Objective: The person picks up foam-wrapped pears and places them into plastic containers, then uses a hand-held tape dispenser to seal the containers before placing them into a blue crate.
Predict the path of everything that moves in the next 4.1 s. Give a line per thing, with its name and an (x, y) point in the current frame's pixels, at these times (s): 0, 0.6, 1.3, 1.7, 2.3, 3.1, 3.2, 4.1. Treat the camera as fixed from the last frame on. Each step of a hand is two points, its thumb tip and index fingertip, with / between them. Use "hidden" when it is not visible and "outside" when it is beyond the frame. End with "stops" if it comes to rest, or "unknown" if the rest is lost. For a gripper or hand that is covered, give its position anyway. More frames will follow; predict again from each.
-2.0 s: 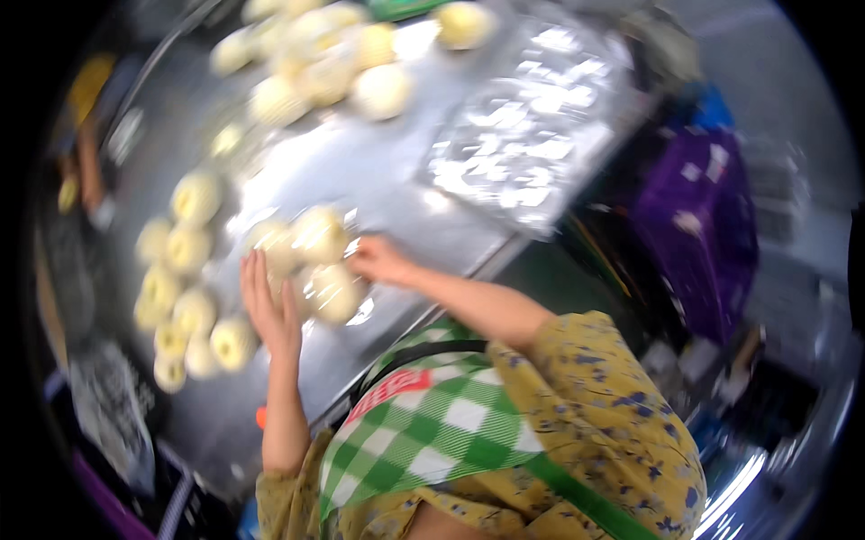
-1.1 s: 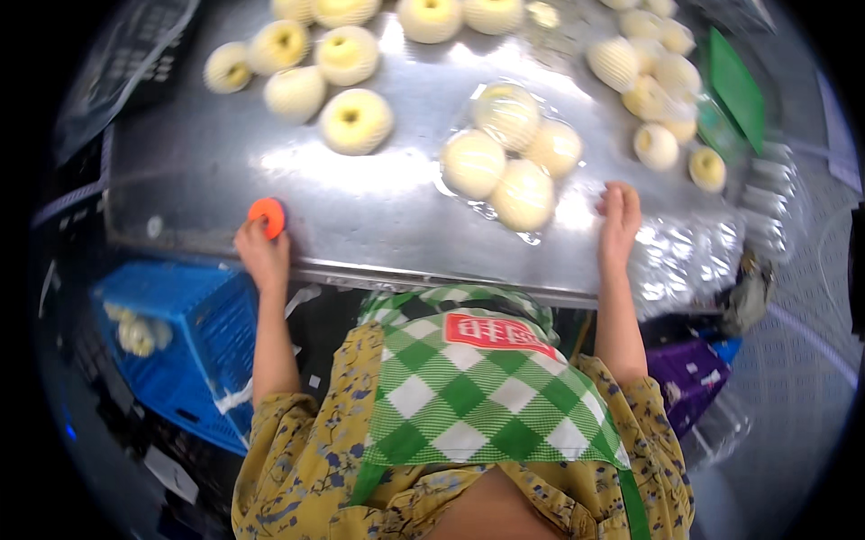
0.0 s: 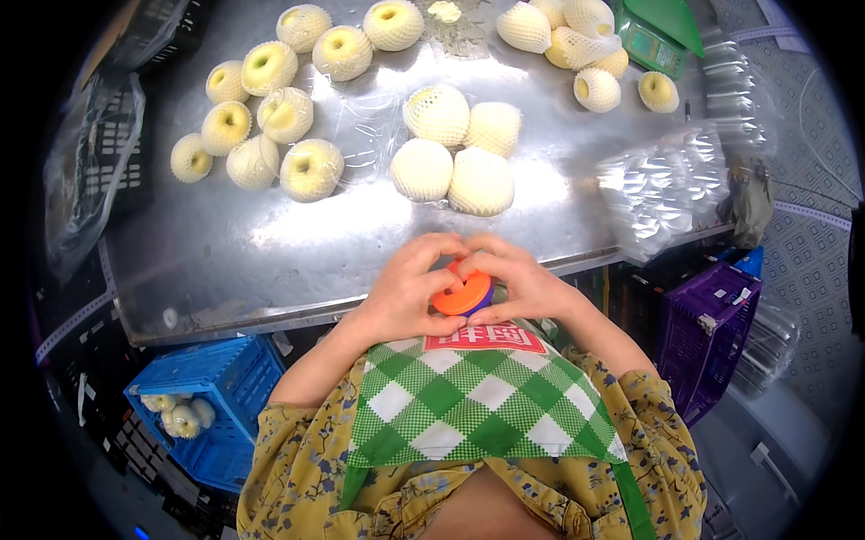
clear plastic container of four pears: (457, 151) (450, 155) (438, 166) (403, 186) (400, 183) (396, 189) (398, 190) (408, 177)
orange tape dispenser: (461, 290) (563, 179) (571, 181) stops
left hand: (455, 315)/(451, 289) (229, 139)/(274, 111) (447, 149)/(435, 99) (440, 191)/(455, 139) (439, 188)/(456, 135) (433, 208)/(460, 150) (433, 207)/(461, 149) (445, 207)/(447, 201)
right hand: (474, 324)/(462, 278) (546, 195)/(572, 177) (518, 168)/(480, 178) (464, 198)/(453, 207) (444, 202)/(446, 208) (441, 213)/(438, 217) (439, 212)/(438, 217) (516, 192)/(532, 187)

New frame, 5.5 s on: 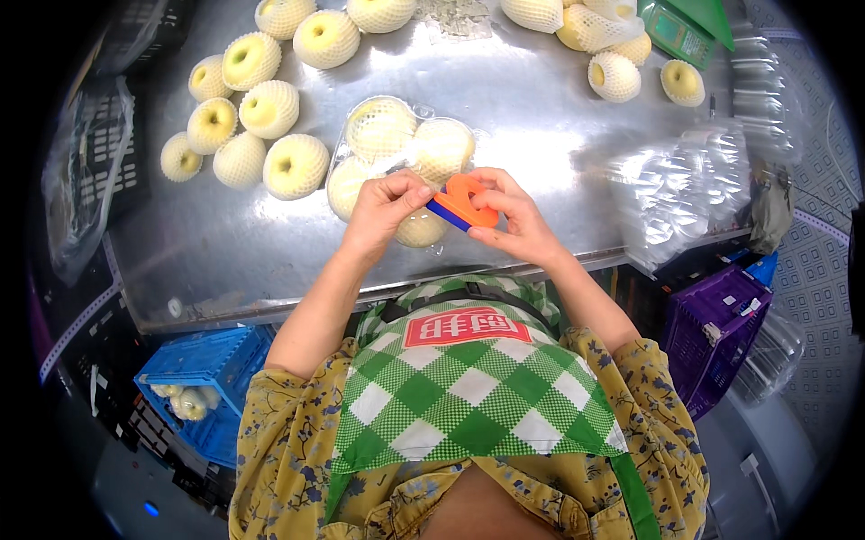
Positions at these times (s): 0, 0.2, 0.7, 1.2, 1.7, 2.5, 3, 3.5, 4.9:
clear plastic container of four pears: (403, 167) (403, 167) (403, 167) (406, 172) (405, 171) (399, 169) (396, 164) (381, 161) (426, 183)
orange tape dispenser: (464, 202) (463, 202) (496, 208) (485, 201) (482, 201) (499, 211) (486, 203) (466, 187) (562, 175)
left hand: (431, 194)/(433, 198) (428, 191)/(429, 200) (425, 181)/(421, 184) (416, 179)/(408, 174) (409, 181)/(390, 173) (437, 187)/(452, 184) (430, 182)/(435, 177) (405, 192)/(415, 182) (434, 160)/(447, 139)
right hand: (471, 236)/(473, 210) (470, 238)/(470, 210) (498, 219)/(504, 215) (481, 207)/(492, 211) (475, 208)/(487, 209) (494, 221)/(501, 215) (479, 216)/(486, 209) (463, 203)/(471, 196) (476, 190)/(475, 209)

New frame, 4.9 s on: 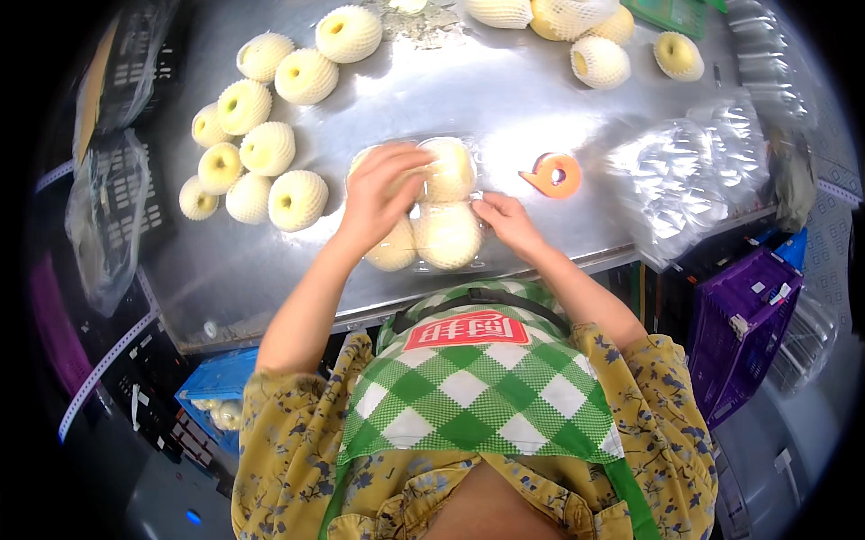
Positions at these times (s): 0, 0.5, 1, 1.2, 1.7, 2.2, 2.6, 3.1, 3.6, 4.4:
clear plastic container of four pears: (416, 202) (421, 204) (418, 204) (418, 205) (422, 201) (435, 225) (312, 394) (257, 462) (248, 420) (252, 444)
left hand: (418, 181)/(426, 159) (377, 221)/(356, 206) (376, 214)/(361, 197) (378, 215)/(362, 195) (387, 210)/(376, 191) (397, 244)/(372, 212) (299, 426)/(275, 390) (269, 476)/(262, 465) (298, 453)/(294, 464) (301, 455)/(297, 461)
right hand: (473, 201)/(477, 219) (479, 198)/(491, 215) (477, 198)/(484, 207) (476, 198)/(482, 207) (479, 183)/(473, 196) (511, 184)/(497, 187) (345, 306)/(335, 298) (227, 424)/(237, 420) (240, 417)/(239, 405) (261, 438)/(246, 441)

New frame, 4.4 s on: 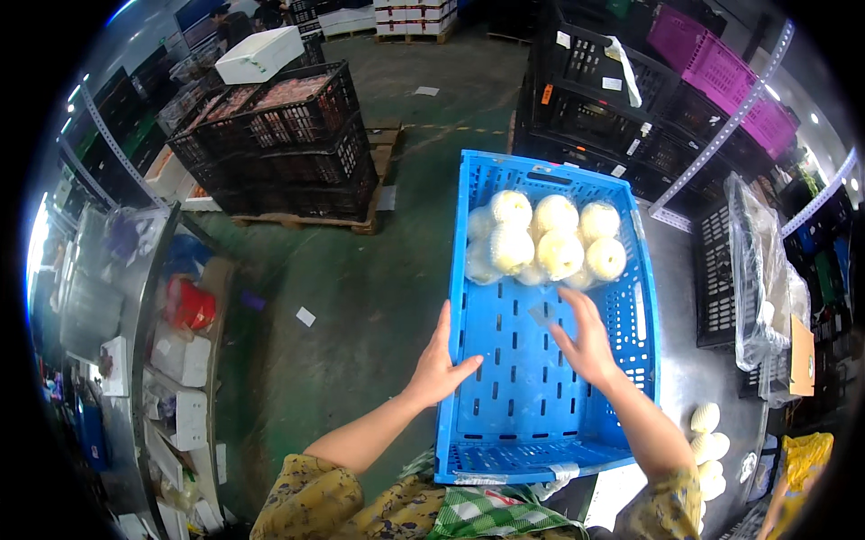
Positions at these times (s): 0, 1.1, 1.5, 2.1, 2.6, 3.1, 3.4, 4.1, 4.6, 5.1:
left hand: (479, 359)/(445, 303) outside outside outside outside outside outside (620, 513)/(645, 505) (597, 528)/(623, 514) (621, 510)/(634, 489)
right hand: (554, 328)/(564, 291) outside outside outside unknown

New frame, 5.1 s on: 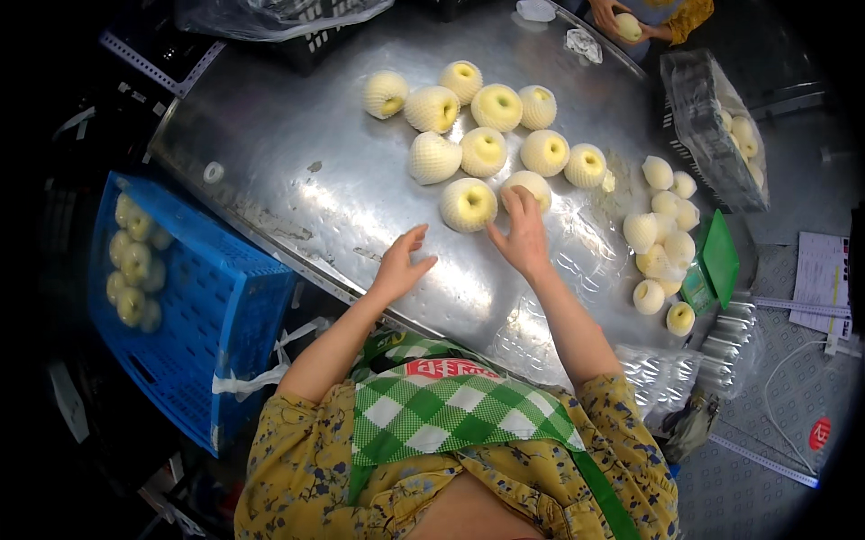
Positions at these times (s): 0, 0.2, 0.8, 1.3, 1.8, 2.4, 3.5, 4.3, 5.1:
empty clear plastic clamshell container: (581, 277) (581, 277) (581, 277) (581, 277) (581, 277) (581, 277) (581, 277) (581, 277) (540, 284)
yellow pear in white foam net: (468, 205) (466, 203) (461, 233) (476, 271) (482, 297) (531, 334) (538, 339) (557, 344) (540, 344)
left hand: (434, 260)/(424, 225) (447, 210)/(432, 191) (459, 244)/(439, 217) (462, 279)/(451, 245) (448, 269)/(484, 267) (503, 290)/(520, 304) (512, 317)/(526, 302) (519, 356)/(545, 301) (521, 353)/(535, 313)
right hand: (489, 227)/(504, 191) (471, 218)/(498, 184) (469, 248)/(485, 216) (499, 266)/(498, 258) (519, 285)/(510, 277) (530, 324)/(535, 302) (542, 311)/(527, 310) (556, 347)/(542, 310) (544, 347)/(565, 331)

